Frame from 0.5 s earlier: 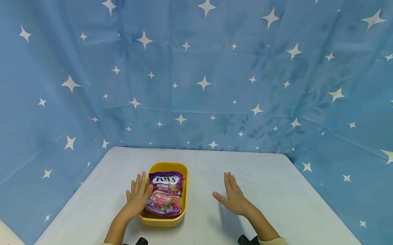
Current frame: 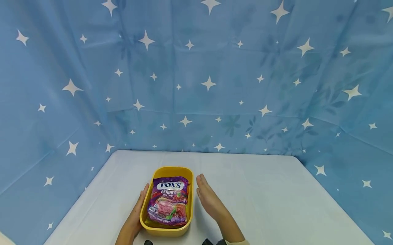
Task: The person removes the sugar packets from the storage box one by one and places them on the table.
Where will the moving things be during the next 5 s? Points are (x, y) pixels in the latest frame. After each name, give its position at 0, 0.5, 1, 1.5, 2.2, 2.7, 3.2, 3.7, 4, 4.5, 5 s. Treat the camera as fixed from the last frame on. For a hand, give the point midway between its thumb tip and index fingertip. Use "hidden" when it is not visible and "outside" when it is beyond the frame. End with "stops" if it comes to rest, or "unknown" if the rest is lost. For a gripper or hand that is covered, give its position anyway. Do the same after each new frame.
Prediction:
purple Fox's Berries candy packet: (168, 201) (168, 201) (165, 201) (164, 200) (164, 198) (165, 197) (178, 187) (211, 178) (218, 181) (215, 185) (213, 187)
right hand: (202, 176) (190, 181) (184, 185) (178, 191) (180, 191) (180, 190) (190, 179) (224, 173) (230, 176) (225, 180) (223, 183)

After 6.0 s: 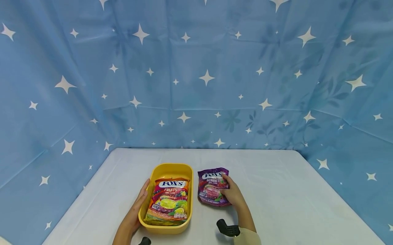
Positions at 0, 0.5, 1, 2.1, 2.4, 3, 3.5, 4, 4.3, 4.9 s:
red-orange Fox's Fruits candy packet: (168, 201) (168, 201) (168, 201) (168, 201) (167, 200) (165, 198) (165, 197) (166, 197) (175, 196) (221, 182)
right hand: (225, 183) (226, 184) (204, 169) (185, 185) (184, 185) (179, 189) (180, 192) (180, 191) (189, 188) (239, 175)

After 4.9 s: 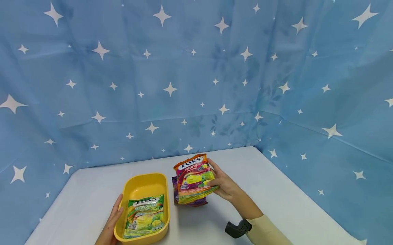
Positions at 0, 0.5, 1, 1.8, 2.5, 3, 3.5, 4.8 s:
red-orange Fox's Fruits candy packet: (195, 178) (220, 174) (224, 181) (226, 185) stops
right hand: (209, 171) (233, 168) (236, 175) (241, 181) (242, 182) (199, 176) (158, 193) (155, 199)

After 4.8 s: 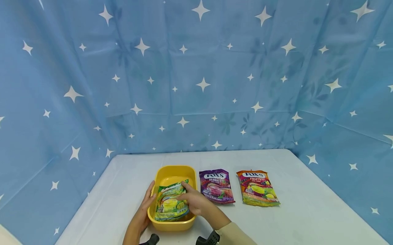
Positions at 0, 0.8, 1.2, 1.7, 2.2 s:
green Fox's Spring Tea candy packet: (172, 202) (171, 197) (174, 191) (187, 191) hidden
right hand: (182, 191) (185, 190) (190, 186) (202, 191) unknown

